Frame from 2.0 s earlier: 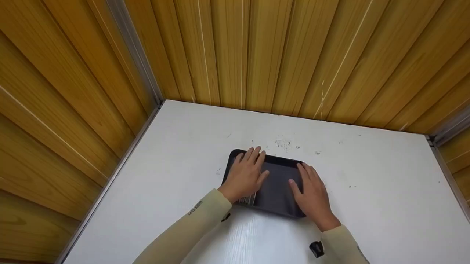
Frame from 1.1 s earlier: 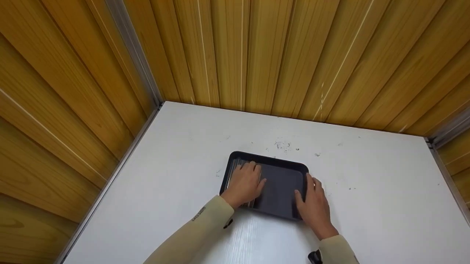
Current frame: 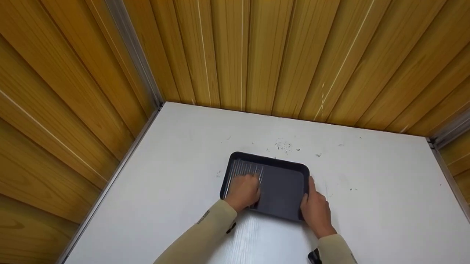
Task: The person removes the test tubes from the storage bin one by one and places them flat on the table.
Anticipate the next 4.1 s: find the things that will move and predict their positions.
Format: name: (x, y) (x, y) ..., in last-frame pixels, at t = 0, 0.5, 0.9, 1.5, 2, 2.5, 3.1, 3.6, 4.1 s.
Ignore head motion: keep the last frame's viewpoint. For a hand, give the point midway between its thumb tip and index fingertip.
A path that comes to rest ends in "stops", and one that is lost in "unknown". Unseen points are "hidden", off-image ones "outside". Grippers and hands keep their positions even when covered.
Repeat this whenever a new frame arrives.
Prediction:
dark rectangular storage tray: (265, 186) (272, 186) (279, 188) stops
clear glass test tube: (259, 185) (266, 186) (274, 185) (270, 182) (263, 178) (254, 175) (245, 175) (239, 173) (237, 173)
left hand: (260, 188) (267, 194) (274, 194) (270, 191) (265, 186) (257, 182) (249, 181) (244, 179) (239, 179)
right hand: (312, 188) (319, 188) (326, 189) stops

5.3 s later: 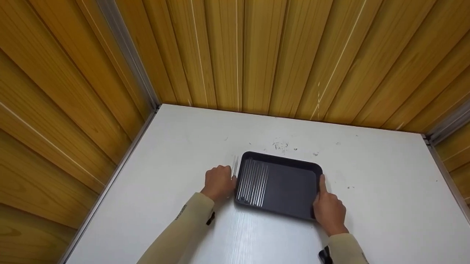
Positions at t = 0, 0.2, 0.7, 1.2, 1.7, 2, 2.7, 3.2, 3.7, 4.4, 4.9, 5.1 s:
left hand: (236, 180) (235, 180) (235, 181) (235, 182) (235, 181) (236, 181) (234, 177) (238, 175) (245, 178) (253, 184) (258, 188) (259, 188)

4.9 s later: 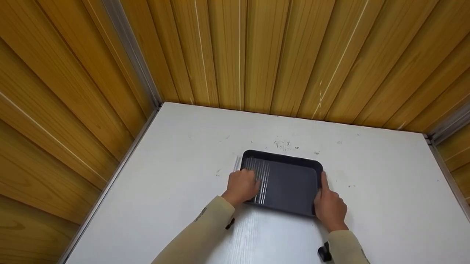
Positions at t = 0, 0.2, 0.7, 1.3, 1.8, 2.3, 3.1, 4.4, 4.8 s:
left hand: (259, 185) (260, 186) (263, 188) (266, 191) (266, 191) (267, 193) (270, 195) (265, 190) (262, 189)

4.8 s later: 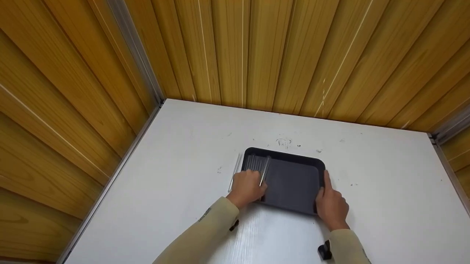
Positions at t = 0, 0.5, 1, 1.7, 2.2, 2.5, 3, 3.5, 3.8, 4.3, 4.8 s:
clear glass test tube: (264, 175) (260, 174) (258, 173) (254, 172) (250, 172) (249, 171) (246, 170) (243, 170) (240, 169) (236, 169) (234, 169)
left hand: (263, 186) (261, 186) (260, 184) (256, 184) (253, 183) (251, 182) (248, 181) (245, 180) (243, 180) (239, 179) (237, 178)

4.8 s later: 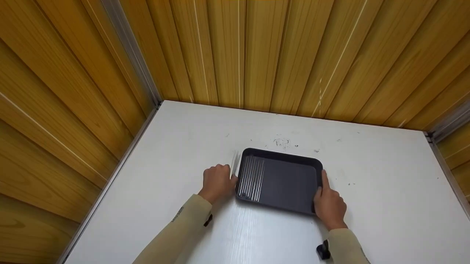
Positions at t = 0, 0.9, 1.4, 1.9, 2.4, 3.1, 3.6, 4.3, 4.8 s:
left hand: (235, 179) (232, 180) (232, 180) (232, 179) (234, 178) (240, 176) (244, 176) (249, 178) (250, 181)

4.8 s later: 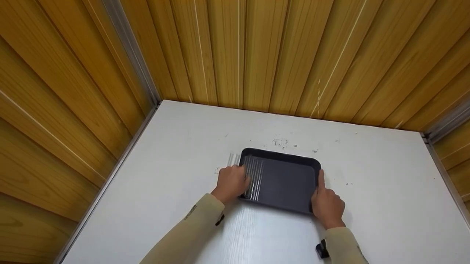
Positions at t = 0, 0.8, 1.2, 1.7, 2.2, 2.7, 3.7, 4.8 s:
left hand: (250, 180) (256, 183) (258, 185) (260, 185) (260, 186) stops

